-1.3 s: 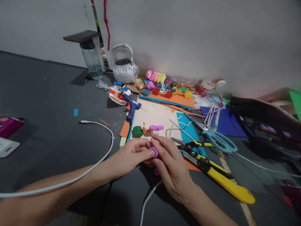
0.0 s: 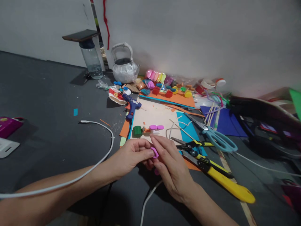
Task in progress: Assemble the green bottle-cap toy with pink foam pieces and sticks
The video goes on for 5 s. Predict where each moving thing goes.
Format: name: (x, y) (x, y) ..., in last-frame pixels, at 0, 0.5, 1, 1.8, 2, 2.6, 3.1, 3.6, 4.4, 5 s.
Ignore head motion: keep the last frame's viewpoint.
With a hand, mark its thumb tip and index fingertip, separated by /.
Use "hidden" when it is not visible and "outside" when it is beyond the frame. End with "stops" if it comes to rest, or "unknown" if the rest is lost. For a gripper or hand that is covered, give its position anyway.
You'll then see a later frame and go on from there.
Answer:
left hand: (161, 151)/(156, 157) (164, 153)/(159, 158) (162, 153)/(158, 155) (159, 150)/(159, 152) (160, 152)/(159, 153) (163, 151)/(161, 153) (161, 152)/(160, 157) (157, 152)/(158, 159) (159, 151)/(158, 160) (159, 149)/(153, 161)
right hand: (155, 160)/(150, 138) (158, 155)/(150, 143) (157, 157)/(151, 144) (158, 161)/(150, 143) (158, 159)/(149, 142) (156, 158)/(148, 145) (158, 157)/(149, 142) (155, 158)/(148, 140) (157, 156)/(147, 142) (158, 158)/(153, 138)

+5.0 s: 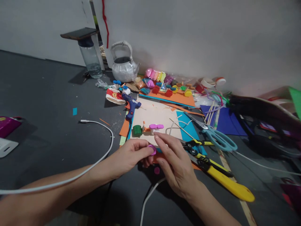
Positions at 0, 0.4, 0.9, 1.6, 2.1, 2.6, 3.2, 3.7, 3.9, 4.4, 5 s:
left hand: (159, 148)/(153, 160) (157, 147)/(153, 160) (156, 146)/(153, 158) (158, 151)/(158, 152) (157, 149)/(156, 154) (157, 146)/(158, 149) (158, 150)/(158, 154) (158, 148)/(158, 149) (160, 149)/(159, 148) (158, 153)/(157, 154) (155, 154)/(157, 151)
right hand: (158, 157)/(153, 137) (155, 159)/(148, 139) (154, 158)/(149, 138) (156, 156)/(149, 141) (151, 159)/(150, 135) (152, 160)/(152, 135) (155, 158)/(148, 139) (156, 157)/(150, 139) (156, 157)/(147, 139) (155, 158)/(146, 142) (158, 159)/(149, 145)

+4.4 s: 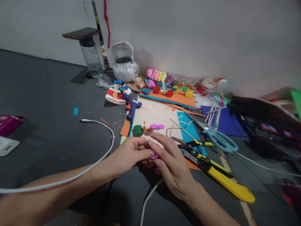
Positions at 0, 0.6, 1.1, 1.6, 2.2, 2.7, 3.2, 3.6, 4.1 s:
pink foam clay cup-shaped piece: (154, 154) (151, 153) (152, 154) (153, 151) (152, 149) (151, 150) (152, 149) (151, 148) (150, 147)
left hand: (159, 154)/(158, 154) (156, 154)/(158, 151) (158, 155)/(159, 154) (161, 148)/(163, 151) (163, 147)/(163, 147) (160, 147)/(156, 151) (161, 146)/(159, 147) (161, 146)/(161, 145) (160, 145)/(159, 146)
right hand: (156, 158)/(147, 142) (159, 159)/(150, 145) (158, 160)/(149, 146) (155, 158)/(149, 138) (153, 158)/(148, 137) (153, 158)/(148, 138) (152, 159)/(152, 134) (150, 159)/(150, 136) (148, 159)/(148, 136)

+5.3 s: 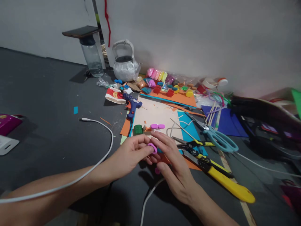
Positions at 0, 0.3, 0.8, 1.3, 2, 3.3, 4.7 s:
left hand: (159, 147)/(160, 149) (157, 148)/(158, 149) (161, 146)/(157, 144) (162, 145)/(159, 144) (159, 146)/(157, 149) (158, 149)/(156, 154) (157, 146)/(156, 147)
right hand: (157, 162)/(150, 140) (157, 155)/(155, 142) (158, 157)/(149, 139) (158, 156)/(152, 138) (158, 159)/(152, 143) (156, 162)/(149, 141) (158, 160)/(151, 143)

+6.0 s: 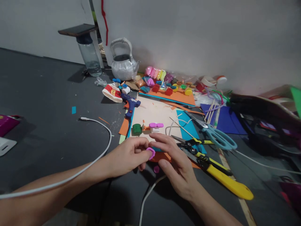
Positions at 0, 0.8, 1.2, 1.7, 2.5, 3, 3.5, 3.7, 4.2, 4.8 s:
pink foam clay cup-shaped piece: (151, 153) (151, 148) (151, 148) (150, 146) (155, 150) (156, 149) (156, 152) (156, 151) (153, 154) (154, 156)
left hand: (155, 151)/(158, 156) (157, 146)/(152, 155) (156, 146)/(153, 155) (155, 147)/(156, 150) (156, 144)/(156, 150) (158, 143)/(158, 154) (158, 144)/(157, 157) (159, 147)/(157, 157) (159, 152)/(153, 159) (159, 156)/(154, 162)
right hand: (158, 160)/(149, 145) (153, 162)/(146, 140) (150, 164)/(147, 138) (155, 155)/(150, 138) (159, 147)/(158, 150) (163, 147)/(158, 144) (159, 154)/(154, 145) (159, 154)/(153, 146) (155, 157)/(149, 146) (154, 161)/(149, 151)

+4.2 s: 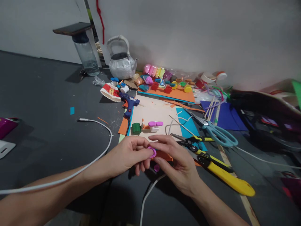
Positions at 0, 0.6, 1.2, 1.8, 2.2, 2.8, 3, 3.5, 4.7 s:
left hand: (158, 151)/(152, 158) (158, 155)/(154, 161) (157, 153)/(155, 160) (158, 148)/(156, 154) (158, 147)/(154, 156) (158, 145)/(157, 150) (157, 147)/(156, 151) (159, 148)/(154, 151) (160, 148)/(163, 148)
right hand: (155, 156)/(148, 145) (153, 160)/(148, 150) (157, 158)/(149, 146) (157, 159)/(149, 139) (154, 160)/(148, 139) (153, 162)/(148, 137) (153, 161)/(148, 137) (153, 161)/(148, 137) (151, 158)/(146, 136)

